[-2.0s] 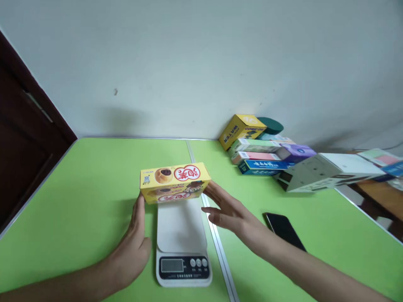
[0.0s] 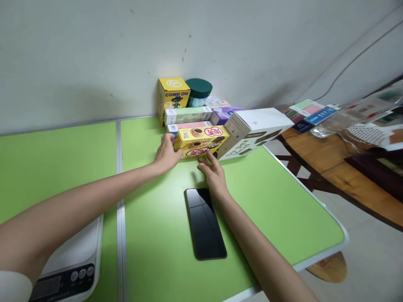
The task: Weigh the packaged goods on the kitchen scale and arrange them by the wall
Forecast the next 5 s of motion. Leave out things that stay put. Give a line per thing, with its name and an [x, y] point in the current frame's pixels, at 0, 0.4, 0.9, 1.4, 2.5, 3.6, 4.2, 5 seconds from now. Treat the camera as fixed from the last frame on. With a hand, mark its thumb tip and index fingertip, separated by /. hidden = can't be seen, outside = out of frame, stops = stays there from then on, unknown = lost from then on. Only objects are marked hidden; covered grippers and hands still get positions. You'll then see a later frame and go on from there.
yellow cream puff snack box: [201, 141] [200, 142] [200, 142] [200, 142] [200, 142] [200, 142] [198, 144] [92, 205]
left hand: [180, 150]/[177, 140] [142, 177]/[148, 169] [8, 257]/[40, 228] [16, 261]/[39, 232] [25, 258]/[41, 231] [143, 204]/[153, 178] [176, 152]/[177, 135] outside
right hand: [199, 163]/[204, 149] [180, 194]/[177, 181] [87, 247]/[106, 215] [77, 259]/[97, 217] [79, 258]/[94, 218] [176, 211]/[176, 187] [206, 170]/[211, 153] [81, 237]/[94, 189]

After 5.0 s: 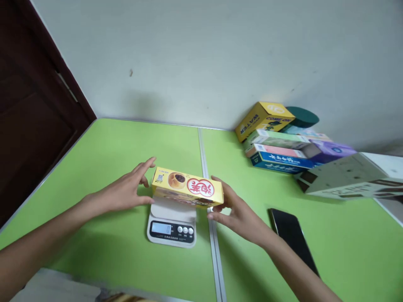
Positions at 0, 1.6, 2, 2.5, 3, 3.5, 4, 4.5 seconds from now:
yellow cream puff snack box: [187, 188] [116, 112] [116, 111] stops
white Super Meal box: [349, 177] [349, 177] [349, 177] [349, 177] [349, 177] [360, 170] [356, 191] [210, 177]
left hand: [152, 197]/[155, 158] [109, 126]/[101, 116] [112, 125]/[99, 118] [135, 154]/[141, 156] [264, 229]/[264, 243] [369, 193]/[366, 149] [361, 200]/[363, 161] [202, 196]/[203, 145]
right hand: [208, 209]/[210, 177] [125, 121]/[125, 119] [124, 120]/[126, 120] [139, 153]/[139, 154] [270, 231]/[275, 242] [370, 201]/outside [390, 213]/[389, 203] [239, 215]/[233, 173]

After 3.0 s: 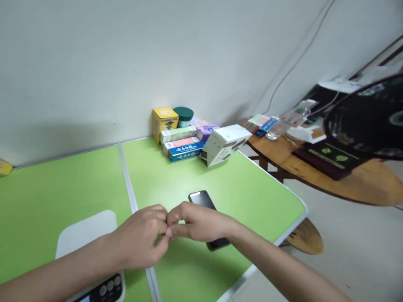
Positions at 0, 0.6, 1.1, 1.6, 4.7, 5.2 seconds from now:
white Super Meal box: [225, 144] [223, 140] [224, 157] [120, 203] outside outside
left hand: [166, 236]/[171, 250] [225, 158]/[213, 131] [220, 167]/[211, 141] [72, 260]/[64, 193] unknown
right hand: [168, 237]/[175, 245] [232, 160]/[241, 147] [234, 167]/[234, 159] [130, 246]/[126, 198] [103, 290]/[113, 297] [211, 157]/[211, 144]

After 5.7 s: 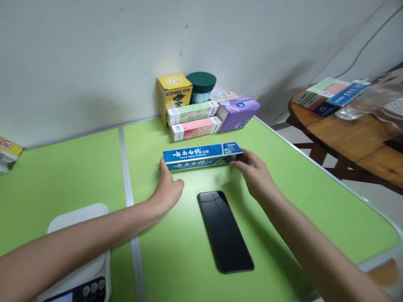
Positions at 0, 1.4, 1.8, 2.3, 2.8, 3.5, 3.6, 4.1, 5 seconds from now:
blue toothpaste box: [202, 157] [94, 227] [71, 203] [48, 145] [57, 142] [43, 145] stops
pink and white slim box: [196, 128] [196, 128] [196, 128] [196, 128] [196, 128] [196, 128] [196, 128] [197, 127] [128, 201]
left hand: [177, 184]/[157, 157] [33, 268]/[41, 226] [24, 227]/[32, 201] [50, 170]/[33, 154] [65, 159]/[47, 147] [75, 230]/[74, 237] [100, 252]/[96, 263] [181, 137]/[184, 123] [83, 212]/[99, 196]
right hand: [230, 160]/[230, 147] [116, 229]/[124, 199] [91, 204]/[105, 185] [70, 147]/[72, 136] [80, 142]/[82, 137] [83, 240]/[72, 242] [105, 263]/[98, 266] [211, 146]/[207, 126] [147, 208]/[142, 191]

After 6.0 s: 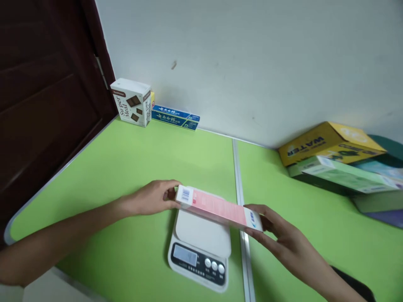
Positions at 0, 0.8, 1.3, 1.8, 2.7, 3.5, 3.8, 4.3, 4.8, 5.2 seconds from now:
pink and white slim box: [219, 209] [177, 107] [175, 107] [172, 101] stops
light green and white slim box: [343, 174] [343, 174] [343, 174] [343, 174] [346, 168] [263, 233] [213, 215] [222, 222] [218, 188] [190, 103]
left hand: [181, 204]/[186, 192] [177, 122]/[174, 107] [174, 128]/[172, 111] [213, 215]/[218, 206] [343, 174]/[353, 163] [246, 220]/[266, 204] [189, 215]/[204, 198] [171, 218]/[183, 187] [179, 181]/[184, 168] [175, 124]/[171, 95]
right hand: [247, 224]/[240, 210] [189, 111]/[192, 104] [190, 114]/[196, 101] [234, 219]/[221, 212] [387, 187]/[379, 170] [325, 268]/[317, 250] [244, 241]/[241, 227] [267, 255]/[259, 222] [250, 205]/[245, 191] [205, 107]/[210, 104]

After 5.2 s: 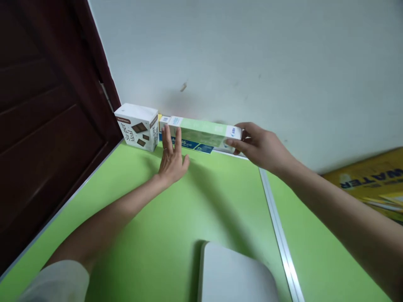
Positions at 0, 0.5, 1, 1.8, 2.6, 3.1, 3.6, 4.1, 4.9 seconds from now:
light green and white slim box: [205, 132] [189, 115] [187, 114] [182, 113] stops
black and yellow slim box: outside outside outside outside [398, 222] [383, 259] [268, 301] [244, 299] [244, 295]
left hand: [187, 156]/[182, 127] [188, 141]/[187, 123] [185, 151]/[187, 132] outside unknown
right hand: [226, 140]/[231, 134] [207, 125]/[211, 113] [216, 135]/[218, 126] outside outside outside outside outside outside

